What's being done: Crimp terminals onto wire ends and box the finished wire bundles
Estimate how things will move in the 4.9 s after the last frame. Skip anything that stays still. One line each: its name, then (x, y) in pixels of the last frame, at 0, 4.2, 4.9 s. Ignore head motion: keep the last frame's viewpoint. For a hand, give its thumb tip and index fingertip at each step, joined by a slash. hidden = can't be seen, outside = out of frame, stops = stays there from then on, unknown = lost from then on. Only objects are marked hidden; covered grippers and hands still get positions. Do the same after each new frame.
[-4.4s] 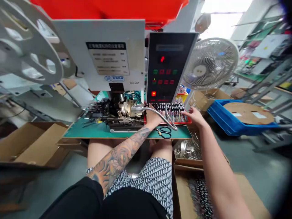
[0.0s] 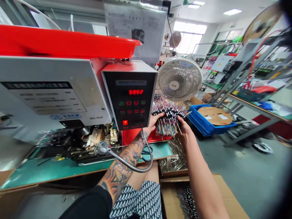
bundle of short multicolored wires: (168, 118) (179, 203) (179, 203)
cardboard box with open flaps: (194, 198) hidden (195, 211)
left hand: (163, 109)/(163, 108) (178, 163)/(181, 157) (183, 163)/(180, 160)

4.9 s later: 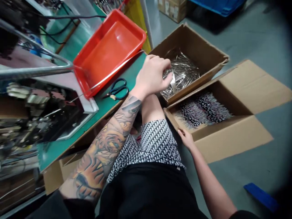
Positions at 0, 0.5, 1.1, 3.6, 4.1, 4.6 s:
bundle of short multicolored wires: (192, 114) (192, 114) (192, 114) (192, 114) (193, 115) (182, 116)
cardboard box with open flaps: (208, 113) (210, 110) (208, 111) (202, 115) stops
left hand: (173, 71)/(169, 71) (129, 140)/(131, 137) (119, 140)/(121, 138) (167, 156)/(167, 151) (201, 110)/(198, 108) unknown
right hand: (177, 130)/(178, 128) (178, 127)/(181, 126) (179, 131)/(183, 130) (192, 160)/(194, 159) unknown

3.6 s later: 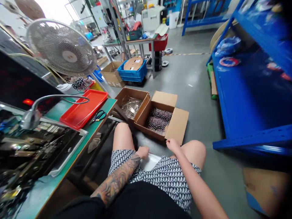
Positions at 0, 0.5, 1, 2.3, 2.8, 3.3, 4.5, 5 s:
bundle of short multicolored wires: (157, 123) (158, 124) (155, 132) (155, 133) (152, 132) (154, 132) (153, 128) (156, 129)
left hand: (152, 152)/(151, 150) (153, 115)/(152, 116) unknown

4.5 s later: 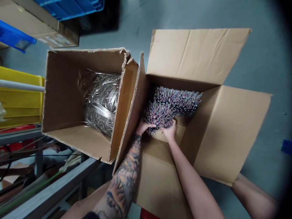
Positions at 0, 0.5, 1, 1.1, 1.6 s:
bundle of short multicolored wires: (158, 117) (162, 116) (161, 115) (162, 115) (164, 115)
left hand: (156, 125)/(152, 115) (153, 120)/(144, 114) (170, 128)/(167, 125) (163, 127)/(162, 127) (157, 128)/(155, 127)
right hand: (160, 125)/(169, 119) (168, 120)/(179, 117) (166, 118)/(179, 113) (167, 120)/(180, 115) (169, 123)/(178, 118)

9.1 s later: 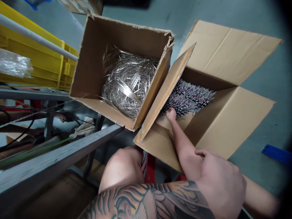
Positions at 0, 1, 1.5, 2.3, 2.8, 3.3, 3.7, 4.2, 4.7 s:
cardboard box with open flaps: (189, 109) (189, 109) (187, 114) (188, 125) (183, 126) (186, 127) (186, 122) (190, 118) (189, 113)
right hand: (165, 110)/(167, 109) (181, 106)/(183, 106) (224, 138)/(227, 138) (206, 155)/(206, 152) (204, 151)/(203, 148) (214, 164)/(214, 161) (210, 163)/(207, 159) (213, 160)/(210, 155) (195, 162)/(203, 158)

